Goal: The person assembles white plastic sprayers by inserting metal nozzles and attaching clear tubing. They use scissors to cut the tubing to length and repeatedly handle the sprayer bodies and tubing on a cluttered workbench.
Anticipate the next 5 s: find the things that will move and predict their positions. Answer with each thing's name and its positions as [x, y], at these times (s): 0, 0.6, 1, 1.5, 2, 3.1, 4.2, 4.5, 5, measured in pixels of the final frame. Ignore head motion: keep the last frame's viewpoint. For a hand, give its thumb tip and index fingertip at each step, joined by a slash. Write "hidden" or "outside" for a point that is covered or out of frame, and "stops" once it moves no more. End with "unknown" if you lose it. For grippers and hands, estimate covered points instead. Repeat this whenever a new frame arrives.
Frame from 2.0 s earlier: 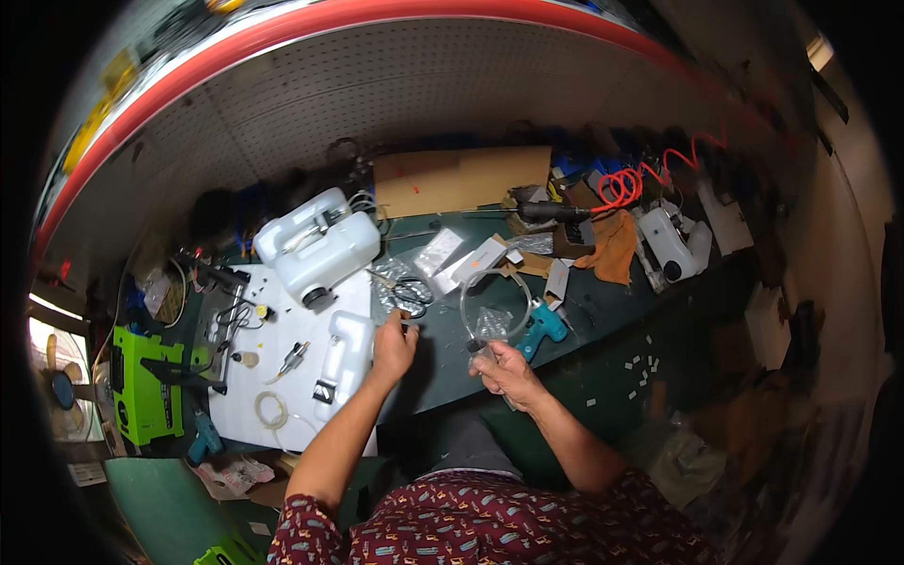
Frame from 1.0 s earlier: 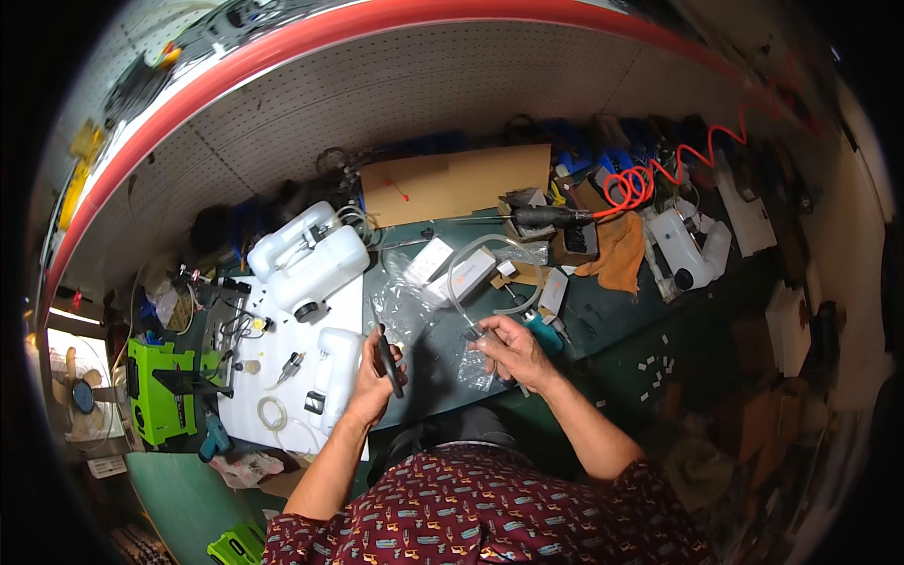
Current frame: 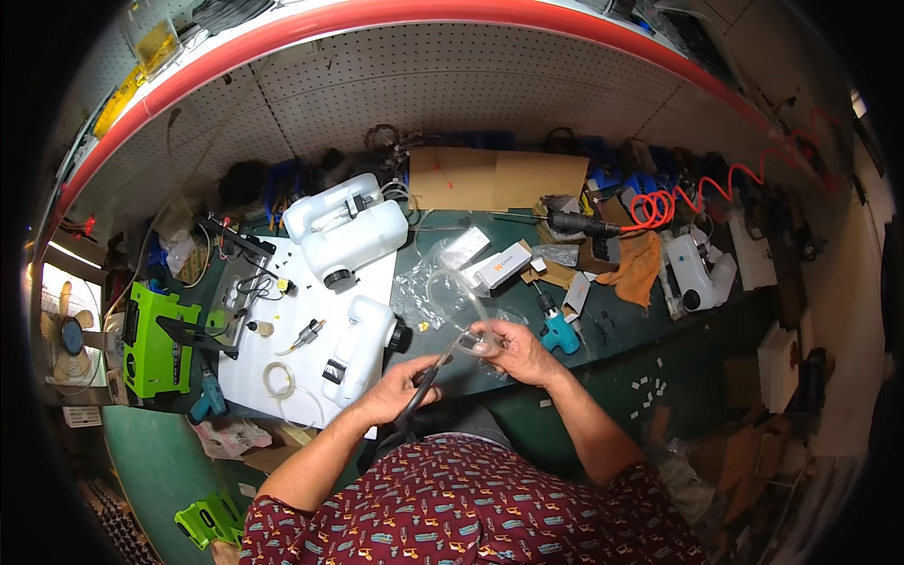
black-handled scissors: [428, 379] [444, 368] [444, 371] [455, 366] [450, 364] [386, 324] [405, 327] [407, 336] [428, 362]
clear plastic tubing: [449, 275] [431, 260] [488, 225] [503, 230] [486, 228] [502, 382] [452, 396] [445, 404] [460, 408]
metal nozzle: [475, 342] [482, 329] [485, 332] [483, 328] [480, 327] [479, 338] [419, 290] [399, 287] [399, 287]
left hand: [439, 393]/[448, 359] [451, 381]/[455, 344] [452, 386]/[462, 352] [464, 379]/[466, 342] [460, 371]/[462, 339] [407, 314]/[394, 304] [441, 337]/[425, 295] [431, 343]/[424, 314] [442, 372]/[433, 327]
right hand: [475, 350]/[470, 332] [471, 334]/[471, 314] [476, 339]/[470, 324] [479, 332]/[473, 318] [475, 326]/[468, 317] [474, 330]/[464, 320] [445, 340]/[433, 331] [449, 325]/[447, 319] [444, 321]/[441, 317]

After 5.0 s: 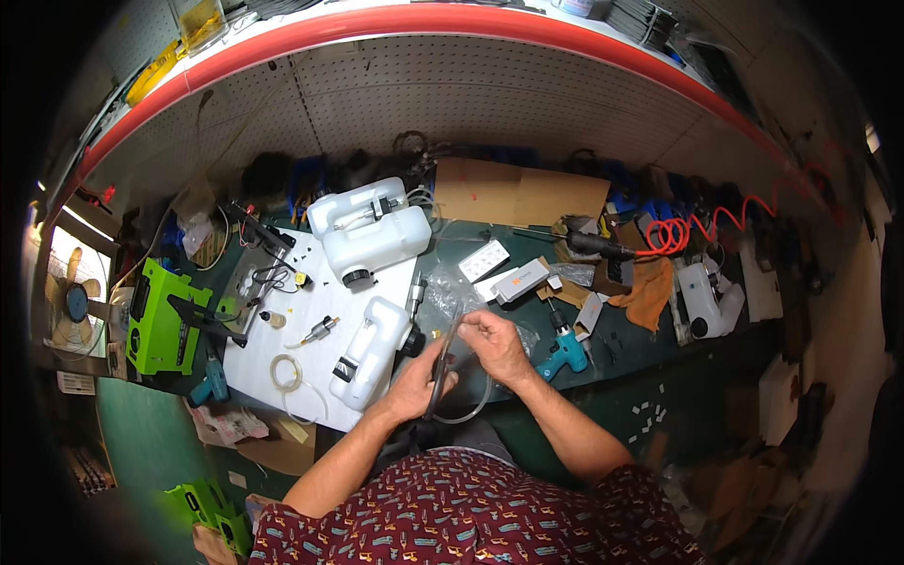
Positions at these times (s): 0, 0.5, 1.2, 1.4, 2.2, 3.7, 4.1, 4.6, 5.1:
clear plastic tubing: [469, 415] [476, 420] [496, 407] [486, 425] [500, 414] [384, 410] [435, 398] [448, 394] [451, 413]
white sprayer body with black cap: [373, 350] [373, 350] [373, 350] [373, 350] [373, 350] [373, 350] [373, 350] [373, 334] [330, 368]
left hand: [454, 379]/[448, 334] [453, 380]/[451, 333] [455, 372]/[438, 357] [444, 373]/[438, 362] [481, 369]/[488, 373] [337, 364]/[342, 362] [342, 397]/[323, 369] [362, 383]/[329, 343] [325, 415]/[291, 384]
right hand: [460, 329]/[457, 325] [467, 331]/[464, 328] [513, 359]/[515, 359] [519, 371]/[518, 369] [534, 367]/[532, 367] [449, 387]/[448, 384] [503, 390]/[501, 390] [515, 374]/[514, 373] [506, 380]/[506, 381]

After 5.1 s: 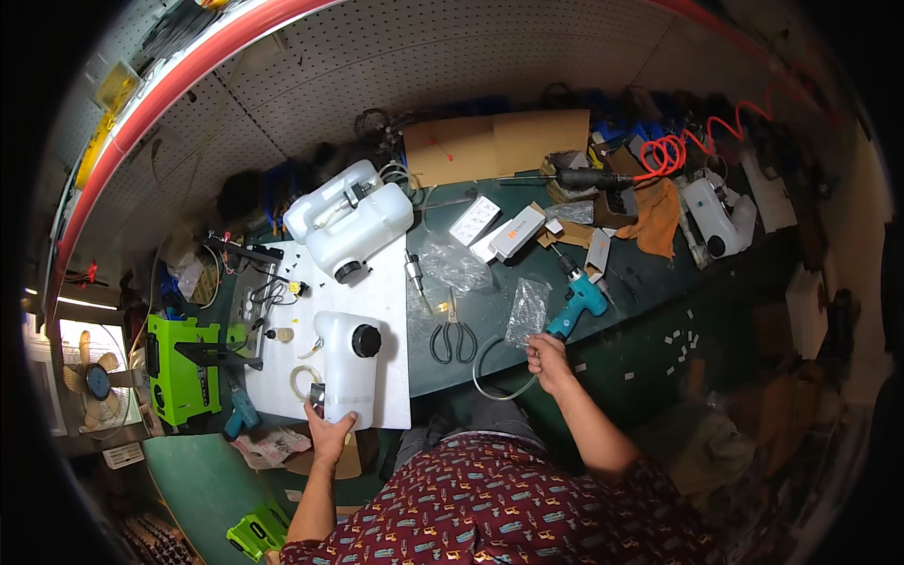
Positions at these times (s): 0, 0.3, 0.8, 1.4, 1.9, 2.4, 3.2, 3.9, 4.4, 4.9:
white sprayer body with black cap: [346, 367] [375, 339] [374, 343] [388, 333] [382, 339] stops
small white and grey box with orange logo: [514, 233] [514, 233] [514, 233] [519, 229] [476, 314] [461, 349] [491, 291] [520, 250] stops
clear plastic bag: hidden hidden hidden hidden hidden [467, 336] [494, 323] [511, 334] [522, 315] [518, 306]
left hand: [353, 415]/[314, 393] [372, 390]/[334, 357] [366, 396]/[322, 360] [403, 382]/[384, 347] [480, 327]/[461, 311] [447, 351]/[452, 344] [491, 322]/[461, 281] [493, 315]/[509, 336] [489, 310]/[502, 332] [480, 307]/[494, 312]
right hand: [528, 339]/[528, 340] [494, 328]/[493, 329] [505, 330]/[500, 332] [483, 238]/[516, 243] [469, 349]/[494, 309] [482, 340]/[470, 333] [514, 305]/[495, 302] [541, 310]/[526, 288] [553, 292]/[544, 287] [546, 299]/[543, 297]

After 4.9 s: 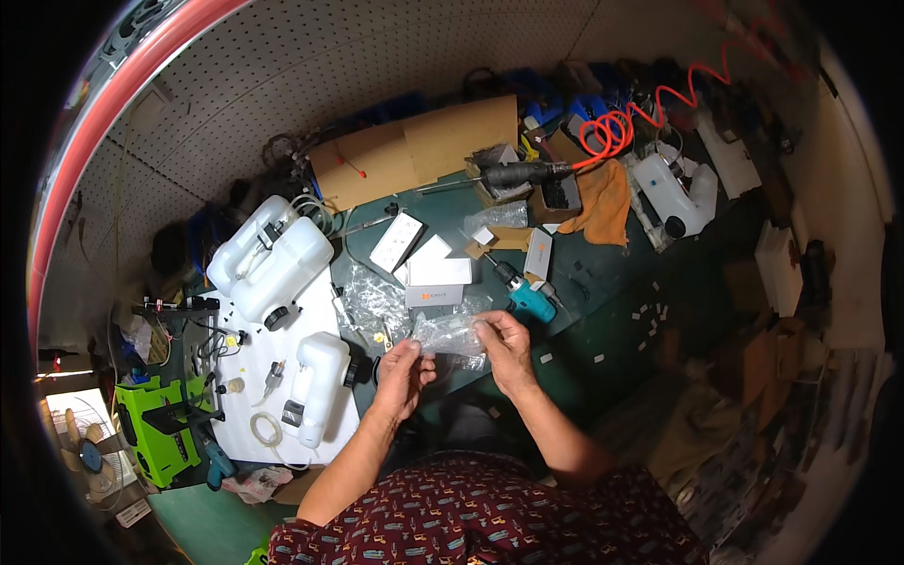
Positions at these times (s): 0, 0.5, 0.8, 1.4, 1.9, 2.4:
clear plastic bag: [448, 335] [435, 351] [434, 358] [445, 340] [426, 354] [410, 168]
metal nozzle with yellow tip: hidden [439, 362] [433, 362] [448, 345] [430, 358] [459, 366]
left hand: [408, 340]/[425, 342] [424, 323]/[442, 320] [430, 325]/[446, 326] [432, 356]/[425, 346] [420, 380]/[415, 378] [388, 350]/[364, 312]
right hand: [477, 325]/[473, 322] [446, 355]/[448, 347] [447, 349]/[447, 347] [475, 315]/[452, 314] [456, 320]/[426, 320] [455, 317]/[458, 310]

